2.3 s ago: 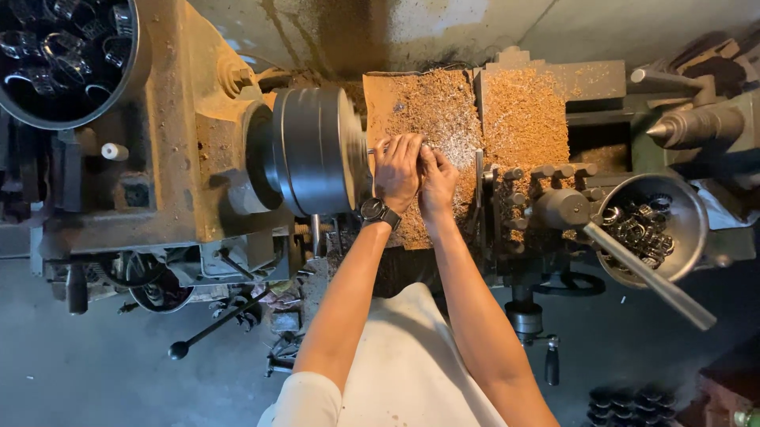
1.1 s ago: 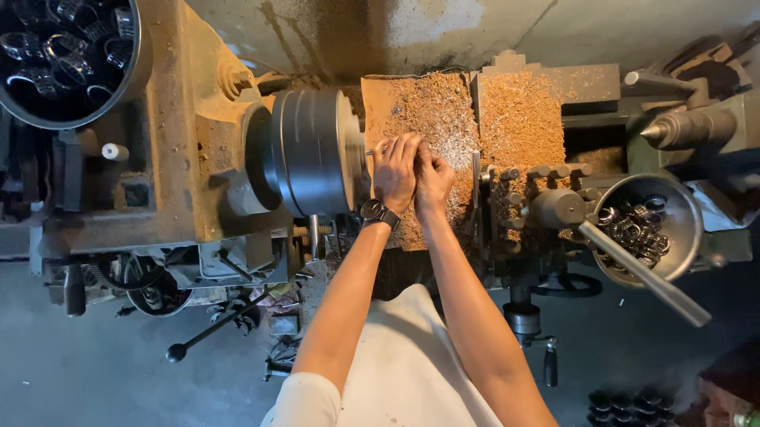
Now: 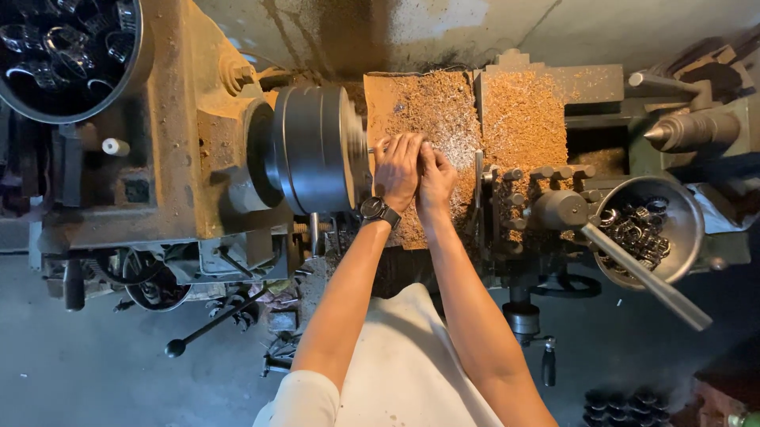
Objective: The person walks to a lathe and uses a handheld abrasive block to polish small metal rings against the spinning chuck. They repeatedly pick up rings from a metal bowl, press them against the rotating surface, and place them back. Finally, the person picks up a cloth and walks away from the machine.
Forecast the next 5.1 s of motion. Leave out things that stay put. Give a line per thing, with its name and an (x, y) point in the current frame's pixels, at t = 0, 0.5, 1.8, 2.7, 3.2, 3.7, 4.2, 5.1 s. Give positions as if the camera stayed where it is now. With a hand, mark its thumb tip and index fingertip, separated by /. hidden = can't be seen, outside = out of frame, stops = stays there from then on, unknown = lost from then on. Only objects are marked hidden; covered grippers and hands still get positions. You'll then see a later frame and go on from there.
left hand: (420, 148)/(423, 133) (418, 147)/(419, 130) (419, 147)/(422, 133) (418, 147)/(420, 131) (418, 146)/(419, 128) (416, 148)/(416, 133) (417, 224)/(416, 211) (416, 230)/(418, 224)
right hand: (428, 145)/(419, 148) (426, 146)/(418, 148) (428, 145)/(421, 147) (426, 146)/(418, 147) (425, 143)/(416, 155) (426, 138)/(418, 159) (438, 228)/(450, 207) (428, 240)/(440, 222)

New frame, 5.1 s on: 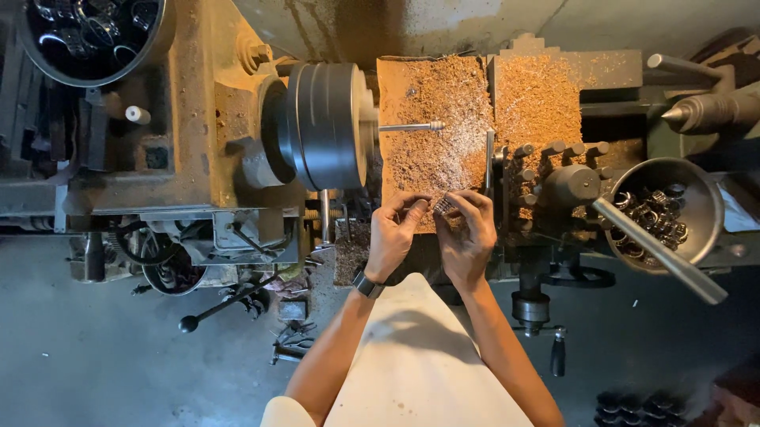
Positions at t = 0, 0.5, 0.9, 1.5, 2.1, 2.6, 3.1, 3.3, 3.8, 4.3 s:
small shiny metal ring: (443, 205) (429, 206) (1, 16) hidden hidden hidden hidden hidden hidden hidden
small shiny metal ring: hidden hidden hidden hidden hidden hidden (622, 286) (553, 266) (489, 254) (452, 243)
left hand: (425, 204)/(427, 200) (419, 213)/(422, 205) (34, 17)/outside outside (510, 264)/(522, 247) (504, 256)/(510, 246) (514, 275)/(523, 251) (518, 285)/(518, 246) (469, 266)/(474, 246) (436, 253)/(438, 236)
right hand: (436, 215)/(448, 194) (430, 214)/(442, 190) (465, 206)/(472, 189) (464, 220)/(465, 208) outside (609, 235)/(619, 236) (652, 298)/(679, 301) (570, 259)/(588, 264) (511, 257)/(519, 250) (469, 256)/(475, 243)

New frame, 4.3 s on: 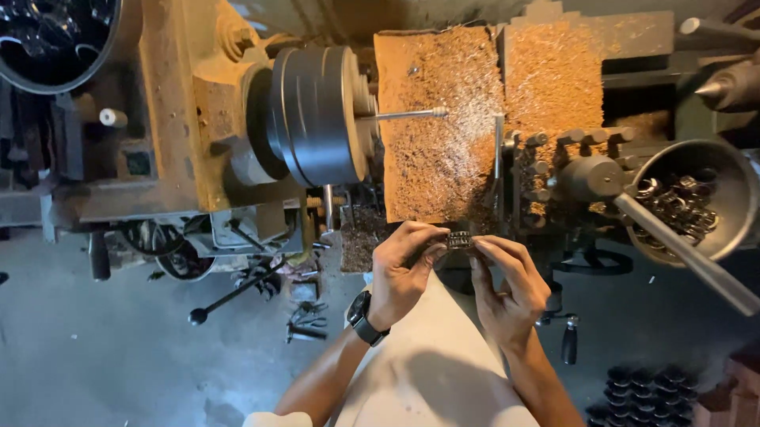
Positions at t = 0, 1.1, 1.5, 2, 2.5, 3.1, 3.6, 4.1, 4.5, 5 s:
small shiny metal ring: (458, 240) (444, 131) (441, 116) hidden hidden hidden hidden hidden hidden hidden
left hand: (442, 248)/(444, 231) (439, 153)/(431, 121) (430, 123)/(437, 101) (432, 113)/(433, 95) stops
right hand: (477, 253)/(483, 240) (464, 125)/(459, 119) (439, 118)/(435, 114) (439, 117)/(432, 116) (441, 115)/(432, 114) (441, 116)/(433, 114) (441, 113)/(434, 114) (441, 111)/(432, 118) stops

